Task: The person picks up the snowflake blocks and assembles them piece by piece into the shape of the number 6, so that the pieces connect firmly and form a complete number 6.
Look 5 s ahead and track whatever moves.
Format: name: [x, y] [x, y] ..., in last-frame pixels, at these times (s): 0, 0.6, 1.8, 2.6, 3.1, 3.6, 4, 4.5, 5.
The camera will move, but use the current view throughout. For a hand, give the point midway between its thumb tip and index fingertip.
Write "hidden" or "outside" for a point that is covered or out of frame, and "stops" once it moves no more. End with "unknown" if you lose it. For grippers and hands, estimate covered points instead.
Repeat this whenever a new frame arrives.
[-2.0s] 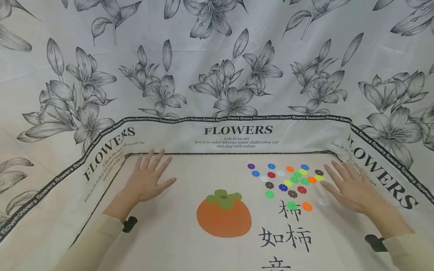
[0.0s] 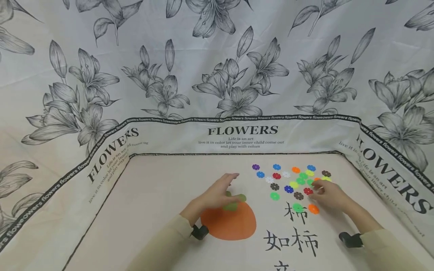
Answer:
green snowflake block: [275, 196] [275, 196] [269, 195] [243, 189] [241, 195] [236, 195] stops
red snowflake block: [308, 191] [308, 191] [306, 193] [274, 188] [258, 189] [249, 191] [245, 192] [243, 191] [240, 195]
left hand: [248, 185] [269, 195] [275, 193] [251, 191] [248, 197] [244, 195] stops
right hand: [317, 189] [315, 191] [312, 190] [280, 190] [262, 188] [254, 189] [250, 189] [249, 189] [245, 192]

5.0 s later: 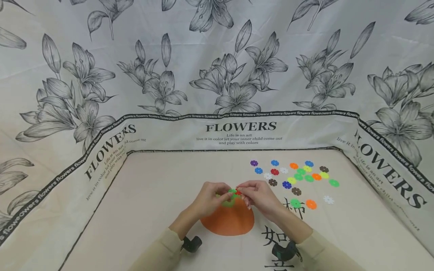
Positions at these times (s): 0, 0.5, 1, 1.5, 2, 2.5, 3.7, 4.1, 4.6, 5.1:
green snowflake block: [233, 193] [227, 194] [225, 197] [224, 196] [224, 195] [224, 195] [223, 197] [225, 200] [224, 204] [221, 205]
red snowflake block: [239, 191] [232, 192] [231, 194] [230, 193] [230, 193] [230, 194] [228, 194] [229, 195] [228, 197] [224, 197]
brown snowflake block: [273, 182] [273, 182] [273, 182] [272, 182] [263, 185] [245, 190] [233, 193] [234, 191] [231, 193] [228, 193]
left hand: [240, 194] [234, 192] [231, 194] [230, 193] [230, 193] [229, 193] [229, 192] [232, 195] stops
right hand: [243, 188] [259, 181] [280, 180] [280, 182] [270, 185] [252, 189] [240, 192] [241, 190] [239, 192] [252, 182]

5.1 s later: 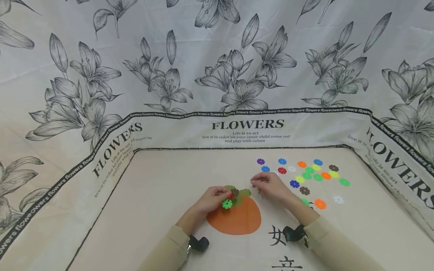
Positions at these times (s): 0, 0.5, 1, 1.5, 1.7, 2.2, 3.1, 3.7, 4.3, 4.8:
green snowflake block: [227, 204] [229, 204] [230, 204] [230, 204] [230, 204] [229, 205] [229, 210] [233, 210] [234, 211] [238, 212]
red snowflake block: [231, 196] [231, 196] [232, 197] [231, 197] [231, 197] [231, 197] [230, 202] [233, 202] stops
white snowflake block: [274, 174] [274, 174] [274, 174] [266, 177] [260, 180] [247, 190] [238, 192] stops
right hand: [258, 181] [281, 173] [281, 175] [273, 177] [267, 182] [254, 190] [246, 192] [245, 189] [244, 190] [251, 184]

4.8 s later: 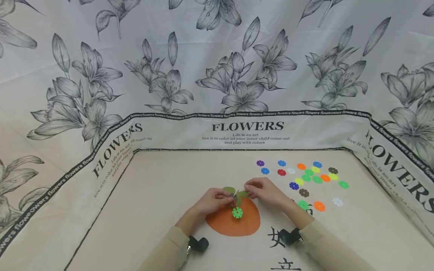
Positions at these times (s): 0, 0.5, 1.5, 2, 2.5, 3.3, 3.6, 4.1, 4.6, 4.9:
blue snowflake block: [265, 171] [265, 171] [264, 173] [262, 178] [249, 183] [241, 186] [241, 185] [239, 187] stops
right hand: [251, 185] [272, 173] [272, 171] [271, 176] [258, 180] [249, 184] stops

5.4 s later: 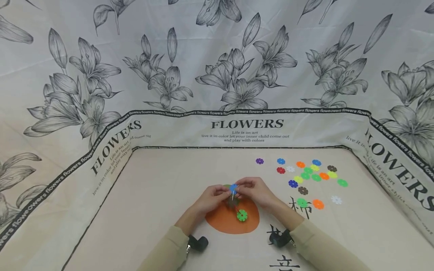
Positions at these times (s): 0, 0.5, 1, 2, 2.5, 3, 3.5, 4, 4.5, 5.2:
purple snowflake block: [260, 161] [260, 161] [259, 161] [254, 168] [245, 179] [239, 187] [237, 189] stops
right hand: [242, 186] [254, 174] [268, 161] [261, 168] [252, 178] [246, 186] [244, 187] [242, 188] [240, 190] [254, 184]

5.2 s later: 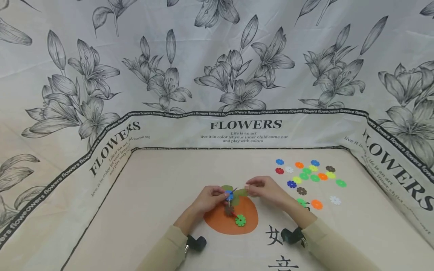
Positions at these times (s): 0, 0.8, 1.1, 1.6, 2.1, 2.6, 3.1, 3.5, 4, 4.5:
red snowflake block: [279, 171] [279, 171] [278, 170] [277, 171] [266, 175] [253, 181] [242, 185] [239, 187] stops
right hand: [252, 185] [286, 168] [286, 170] [285, 169] [273, 173] [260, 178] [251, 183] [247, 185] stops

